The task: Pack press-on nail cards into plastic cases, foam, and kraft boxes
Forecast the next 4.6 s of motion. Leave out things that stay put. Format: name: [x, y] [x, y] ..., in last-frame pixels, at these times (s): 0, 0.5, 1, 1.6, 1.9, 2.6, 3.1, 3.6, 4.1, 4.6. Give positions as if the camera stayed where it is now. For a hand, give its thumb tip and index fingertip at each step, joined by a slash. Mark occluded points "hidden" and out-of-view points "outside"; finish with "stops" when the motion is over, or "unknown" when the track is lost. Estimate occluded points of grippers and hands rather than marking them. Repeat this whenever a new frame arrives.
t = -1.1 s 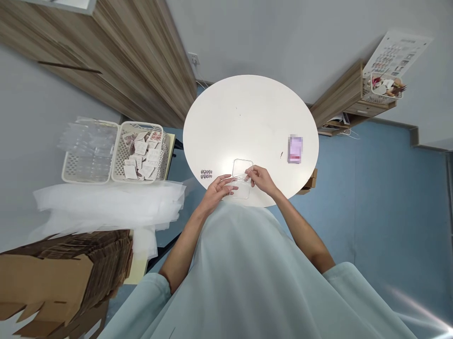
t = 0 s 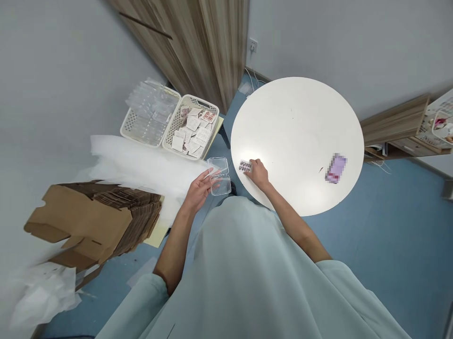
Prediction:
clear plastic hinged case: [219, 176] [227, 172] [263, 172] [294, 178] [295, 179] [297, 181] [290, 184] [287, 186] [288, 186] [285, 184]
card of dark press-on nails: [245, 167] [249, 166] [289, 170] [300, 186] [300, 188] [298, 191] [287, 193] [289, 186] [290, 188] [286, 185]
left hand: [216, 179]/[214, 167] [224, 175]/[224, 163] [261, 176]/[261, 164] [295, 179]/[294, 168] [298, 179]/[296, 168] [297, 182]/[296, 171] [285, 184]/[284, 176] [284, 180]/[286, 174] [287, 179]/[288, 173] [284, 189]/[277, 182]
right hand: [246, 172]/[249, 162] [251, 170]/[252, 165] [293, 172]/[294, 169] [309, 185]/[306, 180] [309, 187]/[305, 183] [318, 175]/[312, 173] [314, 174]/[306, 172] [301, 197]/[298, 195] [298, 197]/[294, 201] [295, 195]/[291, 198]

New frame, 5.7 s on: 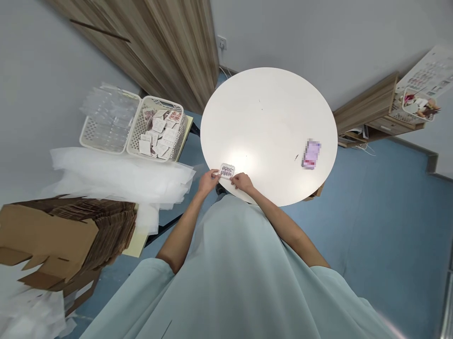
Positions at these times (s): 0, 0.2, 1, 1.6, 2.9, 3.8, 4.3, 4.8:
white foam sheet: hidden hidden hidden hidden [97, 183] [157, 223] [233, 175] [269, 168]
left hand: [221, 175]/[220, 172] [219, 176]/[218, 173] [228, 201]/[225, 193] [156, 238]/[161, 224] [140, 180]/[144, 180] [157, 255]/[158, 253] [234, 190]/[237, 187] [261, 170]/[252, 177]
right hand: [232, 178]/[232, 185] [233, 180]/[234, 186] [245, 195]/[244, 197] [204, 221]/[206, 218] [163, 256]/[174, 248] [164, 222]/[175, 214] [244, 202]/[243, 199] [285, 179]/[281, 179]

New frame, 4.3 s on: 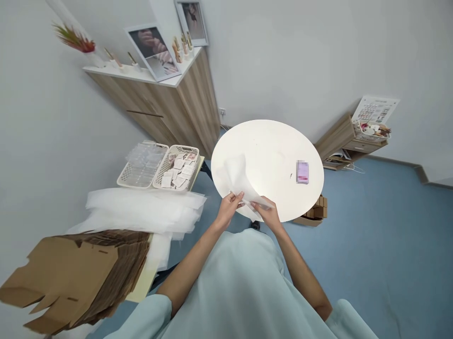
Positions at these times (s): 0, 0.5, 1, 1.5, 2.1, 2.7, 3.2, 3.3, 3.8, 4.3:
clear plastic hinged case: [234, 193] [234, 193] [234, 193] [234, 193] [234, 193] [234, 193] [237, 193] [237, 193] [262, 195] [263, 195]
card of dark press-on nails: [234, 193] [234, 193] [234, 193] [234, 193] [234, 193] [234, 193] [237, 193] [237, 193] [262, 194] hidden
white foam sheet: [241, 183] [269, 181] [263, 185] [257, 183] [262, 180] [260, 189] [263, 184] [263, 184] [265, 183] [268, 181]
left hand: [244, 192]/[246, 194] [262, 181]/[257, 190] [255, 186]/[251, 191] [260, 183]/[258, 189] [260, 188]/[255, 191] [246, 194]/[243, 192] [234, 200]/[239, 189] [234, 200]/[239, 189] [262, 202]/[264, 191] [260, 202]/[262, 190]
right hand: [252, 202]/[251, 202] [284, 188]/[281, 190] [283, 195]/[283, 196] [257, 195]/[258, 197] [276, 182]/[273, 184] [276, 193]/[277, 191] [282, 187]/[281, 185] [281, 186]/[283, 185] [280, 198]/[282, 196] [280, 195]/[281, 197]

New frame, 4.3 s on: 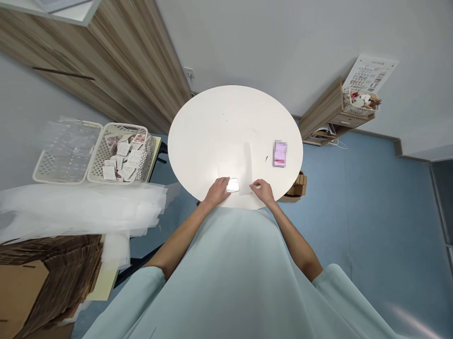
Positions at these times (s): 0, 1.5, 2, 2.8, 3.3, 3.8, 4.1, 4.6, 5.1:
white foam sheet: [237, 169] [225, 170] [228, 174] [226, 170] [224, 169] [225, 171] [227, 178] [227, 174] [229, 175]
left hand: [229, 193]/[231, 179] [219, 186]/[220, 186] [232, 199]/[237, 186] [226, 185]/[223, 179] [224, 179]/[217, 168] [229, 186]/[231, 177] [230, 193]/[228, 184] [224, 179]/[221, 186] unknown
right hand: [251, 185]/[252, 187] [232, 183]/[234, 187] [238, 183]/[240, 190] [236, 182]/[235, 180] [235, 178]/[236, 173] [234, 187]/[228, 177] [234, 191]/[231, 183] [235, 178]/[235, 179] [233, 182]/[228, 173]

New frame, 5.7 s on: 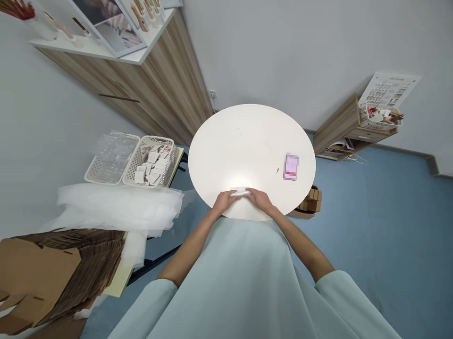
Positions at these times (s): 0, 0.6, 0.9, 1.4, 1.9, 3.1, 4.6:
white foam sheet: [240, 192] [237, 185] [233, 184] [213, 189] stops
brown kraft folding box: [34, 279] [34, 279] [34, 279] [34, 279] [34, 279] outside outside
left hand: [239, 196]/[238, 193] [235, 187]/[229, 186] [234, 190]/[227, 189] [209, 196]/[207, 191] [208, 196]/[207, 190] [69, 284]/[74, 276] outside
right hand: [246, 194]/[244, 190] [245, 184]/[241, 176] [239, 192]/[240, 186] [213, 203]/[217, 196] [214, 204]/[216, 194] [121, 250]/[132, 238] [3, 268]/[49, 254]

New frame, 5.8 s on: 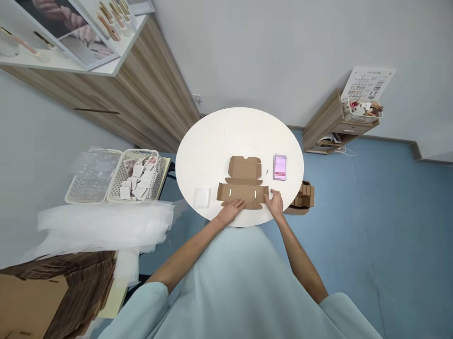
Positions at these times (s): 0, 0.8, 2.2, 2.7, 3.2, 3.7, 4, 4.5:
left hand: [236, 210]/[246, 204] [225, 203]/[230, 204] [228, 195]/[226, 194] [227, 197]/[227, 196] [226, 197]/[228, 197] [225, 197]/[228, 197] [225, 198]/[228, 197] [208, 197]/[201, 194]
right hand: [266, 195]/[268, 191] [243, 203]/[250, 178] [244, 205]/[248, 181] [248, 199]/[253, 183] [261, 197]/[260, 198] [254, 195]/[254, 198] [257, 196]/[255, 197] [256, 198]/[258, 204]

